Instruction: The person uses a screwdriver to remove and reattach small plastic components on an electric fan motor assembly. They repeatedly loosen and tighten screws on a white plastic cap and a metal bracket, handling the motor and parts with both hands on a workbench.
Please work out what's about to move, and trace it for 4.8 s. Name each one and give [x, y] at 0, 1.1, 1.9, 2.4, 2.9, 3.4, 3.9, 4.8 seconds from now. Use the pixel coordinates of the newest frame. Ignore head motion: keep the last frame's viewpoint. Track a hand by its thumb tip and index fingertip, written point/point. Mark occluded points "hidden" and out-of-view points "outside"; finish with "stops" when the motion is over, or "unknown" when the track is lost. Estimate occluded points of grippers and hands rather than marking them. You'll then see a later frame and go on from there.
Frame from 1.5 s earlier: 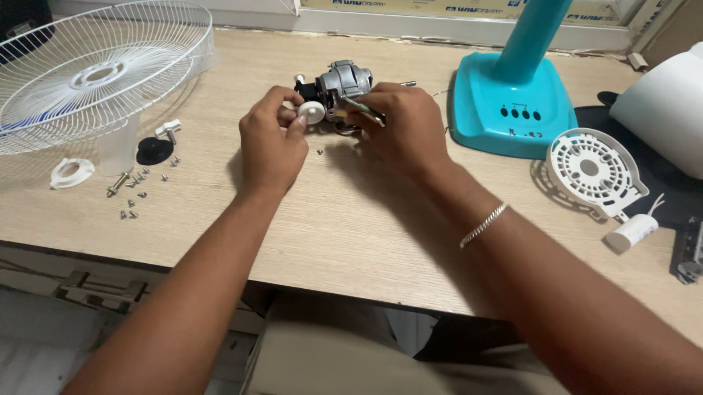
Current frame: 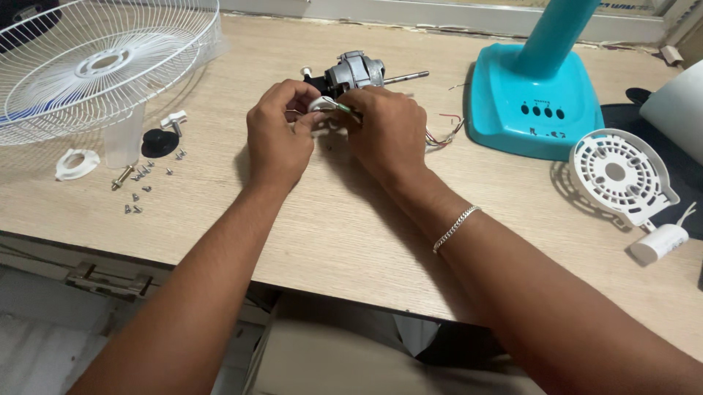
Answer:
small green-handled screwdriver: [345, 109] [370, 104] [346, 133] [334, 140] [332, 131] [326, 139] [357, 123] [380, 111]
small metal screw: [328, 148] [328, 148] [328, 148] hidden hidden hidden hidden [341, 112]
left hand: [317, 115]/[315, 97] [318, 118]/[323, 93] [324, 116]/[323, 96] [325, 115]/[322, 95] [325, 116]/[325, 95] [327, 117]/[323, 96] [327, 117]/[324, 97] [335, 123]/[344, 104]
right hand: [338, 111]/[339, 103] [356, 106]/[366, 96] [337, 145]/[339, 129] [328, 154]/[337, 148] [324, 151]/[329, 135] [315, 154]/[324, 145] [336, 130]/[336, 127] [347, 118]/[347, 112]

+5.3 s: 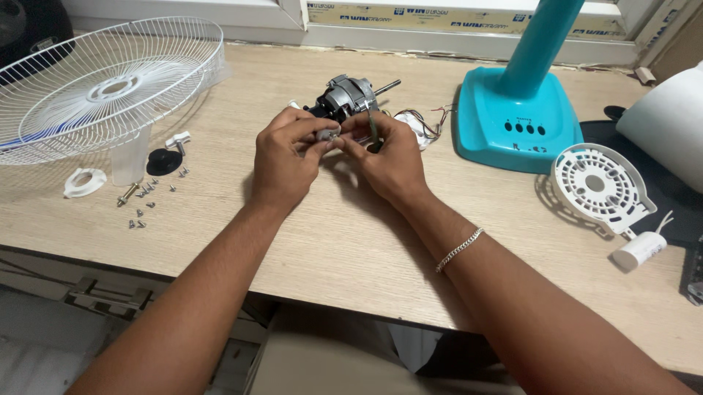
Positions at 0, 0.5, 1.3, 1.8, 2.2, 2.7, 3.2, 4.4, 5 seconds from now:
right hand: [338, 143]/[343, 131] [342, 141]/[344, 129] [335, 147]/[341, 133] [337, 142]/[345, 133] [333, 143]/[345, 136] [339, 142]/[354, 136] [348, 143]/[365, 127] [358, 133]/[364, 111] [339, 143]/[344, 137]

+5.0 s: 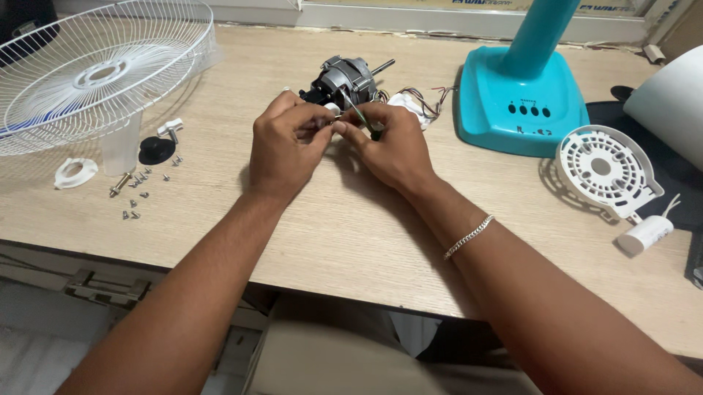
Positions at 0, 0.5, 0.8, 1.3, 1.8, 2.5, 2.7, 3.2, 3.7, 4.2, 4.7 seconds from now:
small green-handled screwdriver: [364, 121] [355, 116] [367, 131] [359, 131] [364, 134] [361, 131] [359, 132] [364, 138] [362, 138] [362, 140] [356, 136]
right hand: [338, 128]/[344, 122] [355, 127]/[353, 109] [360, 133]/[351, 123] [353, 136]/[350, 127] [349, 139]/[348, 129] [353, 137]/[353, 129] [351, 134]/[351, 130] [342, 154]/[356, 136] [346, 136]/[352, 132] [348, 147]/[361, 137] [342, 133]/[352, 132]

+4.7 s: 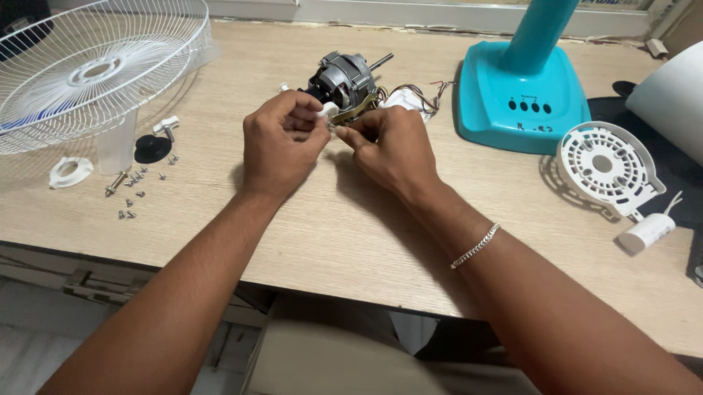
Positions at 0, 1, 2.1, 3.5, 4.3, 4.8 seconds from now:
left hand: [325, 119]/[320, 109] [325, 123]/[323, 108] [323, 119]/[319, 109] [322, 113]/[321, 110] [299, 115]/[310, 106] [313, 111]/[321, 103]

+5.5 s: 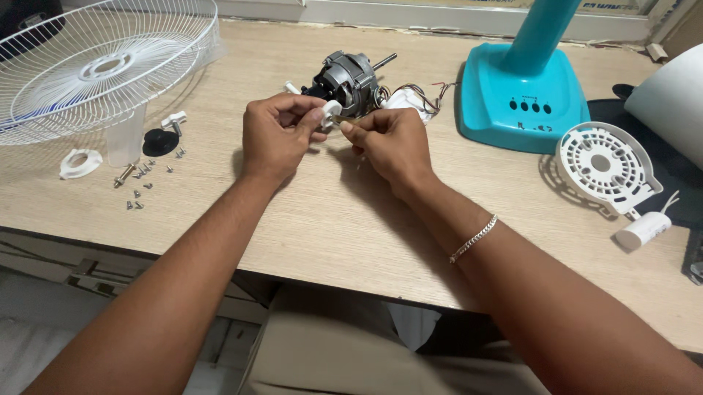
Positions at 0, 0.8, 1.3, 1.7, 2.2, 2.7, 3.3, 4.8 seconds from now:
small green-handled screwdriver: [347, 128] [378, 113] [375, 108] [376, 106] [391, 105] [363, 128] [357, 135] [347, 132]
left hand: [322, 109]/[327, 103] [334, 118]/[335, 104] [323, 116]/[326, 93] [336, 120]/[335, 102] [337, 124]/[335, 104] [325, 114]/[333, 102] stops
right hand: [342, 124]/[347, 134] [362, 127]/[367, 104] [364, 117]/[362, 104] [372, 113]/[373, 85] [373, 105]/[390, 95] [360, 128]/[352, 123] [342, 139]/[349, 134] [339, 129]/[346, 146]

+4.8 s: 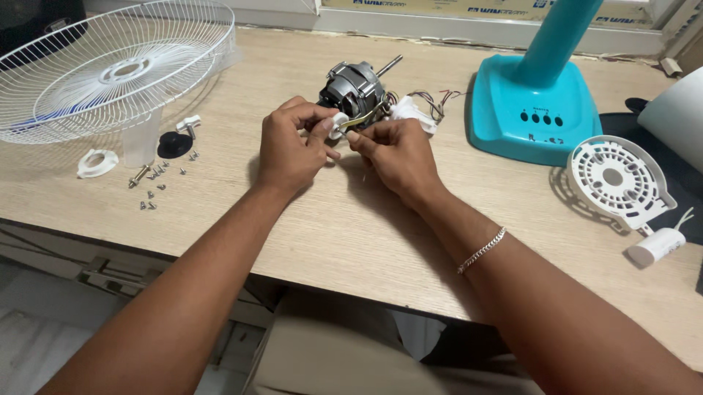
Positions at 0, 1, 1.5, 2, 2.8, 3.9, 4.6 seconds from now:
small green-handled screwdriver: [356, 137] [390, 101] [411, 86] [420, 93] [428, 89] [421, 94] [421, 97]
left hand: [335, 119]/[341, 115] [324, 106]/[324, 94] [327, 108]/[320, 99] [327, 108]/[319, 98] [317, 104]/[323, 92] [329, 106]/[326, 103] [317, 116]/[315, 106]
right hand: [348, 134]/[354, 151] [387, 96]/[388, 123] [408, 83]/[402, 115] [417, 91]/[405, 120] [427, 83]/[412, 113] [420, 89]/[406, 119] [420, 91]/[406, 120]

